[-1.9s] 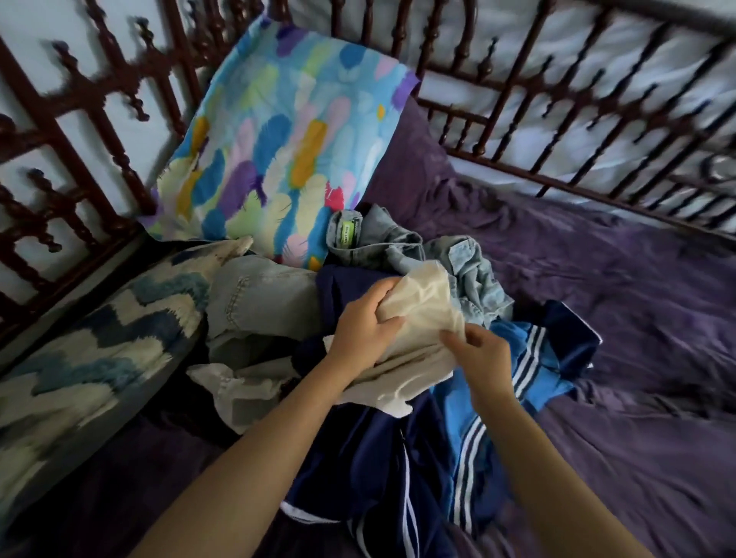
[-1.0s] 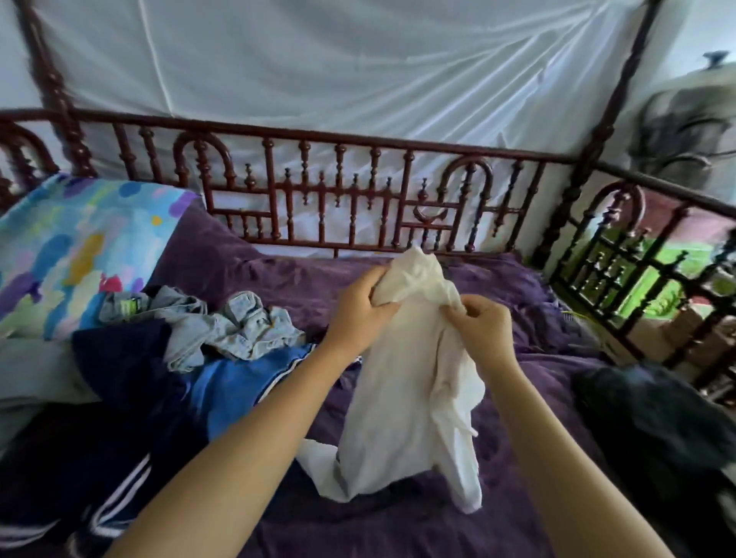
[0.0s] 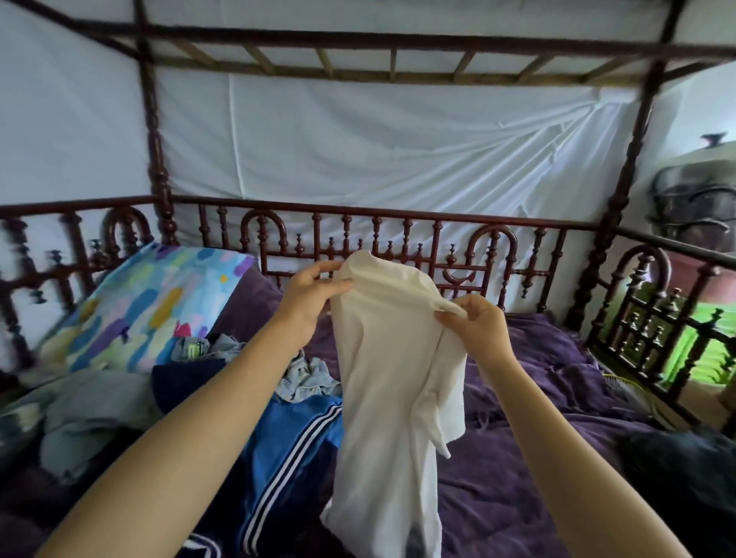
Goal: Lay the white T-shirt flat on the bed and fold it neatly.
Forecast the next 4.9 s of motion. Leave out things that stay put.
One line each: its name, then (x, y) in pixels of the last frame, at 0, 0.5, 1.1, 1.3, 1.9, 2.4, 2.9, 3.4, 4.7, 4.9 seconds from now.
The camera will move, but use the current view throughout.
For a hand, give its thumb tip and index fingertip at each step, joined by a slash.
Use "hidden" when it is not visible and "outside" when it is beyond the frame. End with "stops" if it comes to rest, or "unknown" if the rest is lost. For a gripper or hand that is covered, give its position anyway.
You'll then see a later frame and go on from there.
white T-shirt: (391, 397) (383, 362) (410, 401) (392, 431) (385, 451) (384, 470) (331, 446) (313, 401) (402, 312) (410, 311)
left hand: (354, 284)/(348, 268) (360, 260)/(352, 257) (388, 303)/(386, 295) (391, 328)/(397, 315) (361, 361)/(363, 380) (336, 396)/(329, 407) (292, 341)/(312, 350) (277, 315)/(280, 323) (335, 187)/(333, 208) (337, 179)/(326, 204)
right hand: (432, 310)/(444, 313) (463, 253)/(481, 257) (446, 338)/(457, 332) (416, 364)/(415, 351) (386, 372)/(387, 382) (393, 422)/(389, 426) (311, 415)/(282, 392) (382, 366)/(390, 370) (529, 237)/(538, 244) (552, 219)/(567, 221)

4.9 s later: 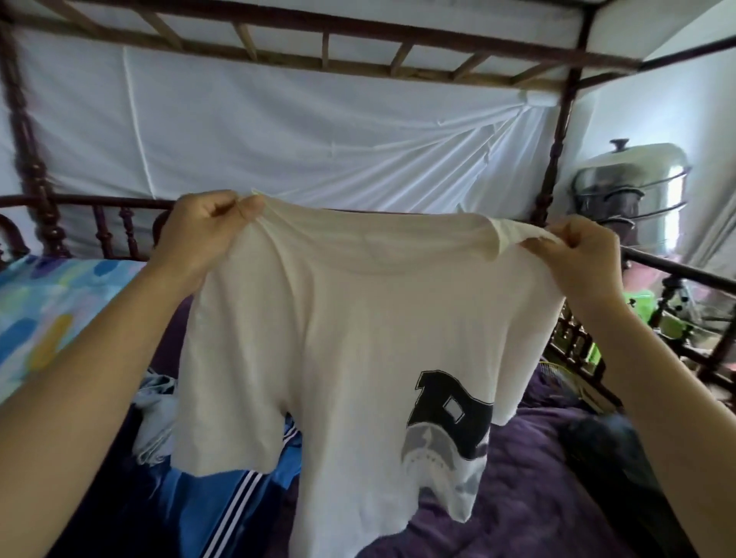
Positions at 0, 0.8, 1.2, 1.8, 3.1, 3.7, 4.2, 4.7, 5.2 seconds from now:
white T-shirt: (368, 357) (384, 525) outside (399, 445) (400, 539) outside outside outside (406, 544)
left hand: (263, 191)/(251, 223) (308, 401)/(308, 402) (328, 476)/(314, 474) (349, 344)/(335, 329) outside outside (358, 531)/(347, 515) (373, 523)/(362, 515) (352, 545)/(348, 542)
right hand: (521, 237)/(541, 241) (506, 409)/(528, 416) (483, 485)/(500, 488) (444, 351)/(453, 340) outside outside (492, 519)/(498, 516) (486, 490)/(490, 494) (494, 478)/(486, 476)

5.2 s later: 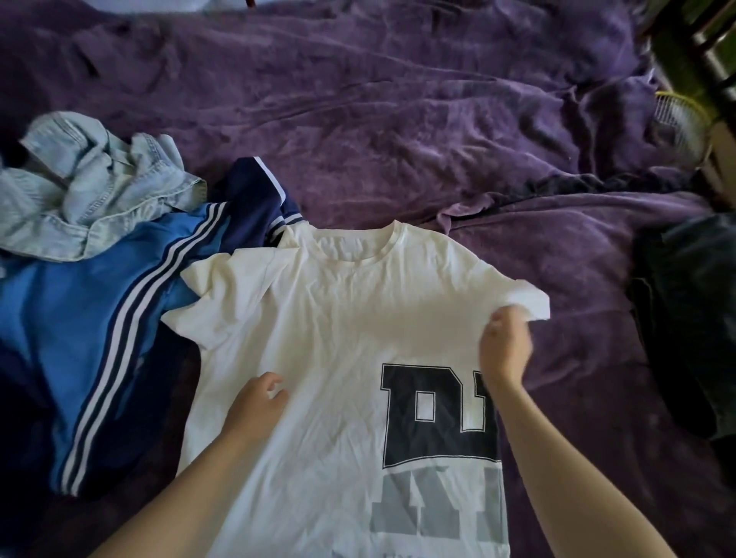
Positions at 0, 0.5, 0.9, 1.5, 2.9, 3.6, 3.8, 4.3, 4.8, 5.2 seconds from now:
white T-shirt: (348, 397) (343, 396) (337, 396) (331, 400) (343, 384) (343, 380) (342, 378) (343, 378) (332, 419) (335, 420)
left hand: (281, 388)/(281, 377) (239, 396)/(236, 388) (219, 354)/(217, 365) (186, 324)/(196, 316) (262, 298)/(256, 300) (259, 284)/(253, 272) (255, 243)/(249, 256) (262, 241)/(262, 231) (193, 335)/(199, 328) (242, 312)/(254, 281)
right hand: (501, 328)/(488, 321) (422, 359)/(424, 329) (424, 402)/(413, 367) (445, 434)/(438, 398) (429, 266)/(439, 240) (435, 255)/(449, 235) (431, 257)/(446, 239) (456, 251)/(452, 256) (482, 344)/(470, 334) (453, 309)/(446, 282)

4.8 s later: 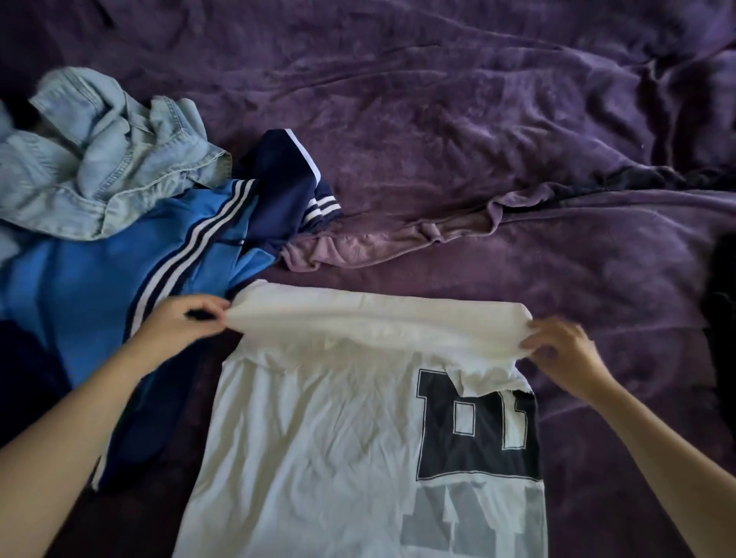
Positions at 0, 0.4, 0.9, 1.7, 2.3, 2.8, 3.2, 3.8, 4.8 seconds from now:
white T-shirt: (368, 431) (368, 428) (367, 443) (359, 517) (355, 511) (350, 507) (357, 487) (290, 525) (263, 478)
left hand: (219, 330)/(226, 325) (270, 305)/(283, 271) (251, 305)/(222, 312) (233, 414)/(241, 367) (181, 400)/(154, 393) (147, 548)/(155, 531) (201, 539)/(194, 532) (249, 543)/(255, 524) outside/(220, 526)
right hand: (533, 356)/(519, 344) (501, 314)/(494, 283) (518, 332)/(527, 328) (489, 415)/(489, 383) (544, 404)/(550, 385) outside (508, 498)/(530, 495) (346, 551)/(352, 503) outside/(277, 512)

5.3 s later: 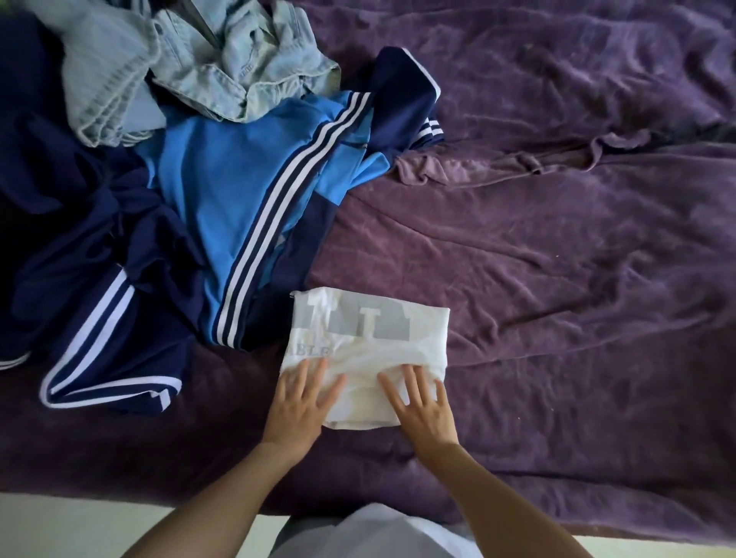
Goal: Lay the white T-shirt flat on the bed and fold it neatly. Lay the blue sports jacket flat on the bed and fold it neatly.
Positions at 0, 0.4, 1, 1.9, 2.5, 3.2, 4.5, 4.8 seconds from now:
white T-shirt: (366, 357) (371, 338) outside outside stops
left hand: (303, 441)/(336, 381) (317, 406)/(327, 374) (627, 366)/(693, 344) outside (355, 554)/(227, 481) outside outside (15, 329)/(12, 295)
right hand: (422, 456)/(393, 395) (424, 402)/(412, 372) outside outside (638, 437)/(580, 331) (187, 484)/(169, 402) (56, 380)/(110, 345) (135, 304)/(170, 299)

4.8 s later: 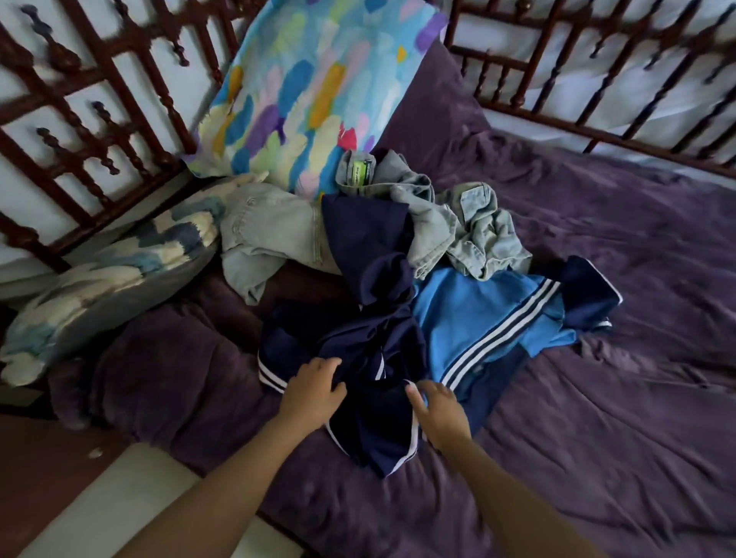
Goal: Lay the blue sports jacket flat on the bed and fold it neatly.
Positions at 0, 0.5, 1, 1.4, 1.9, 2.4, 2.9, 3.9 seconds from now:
blue sports jacket with white stripes: (489, 328) (486, 330) (505, 343) (612, 383) outside outside outside (628, 465)
left hand: (344, 376)/(338, 351) (388, 368)/(385, 349) (426, 361)/(426, 338) (537, 435)/(533, 361) outside outside outside (497, 525)/(494, 505)
right hand: (408, 386)/(415, 389) (442, 401)/(452, 392) (570, 406)/(581, 408) outside unknown

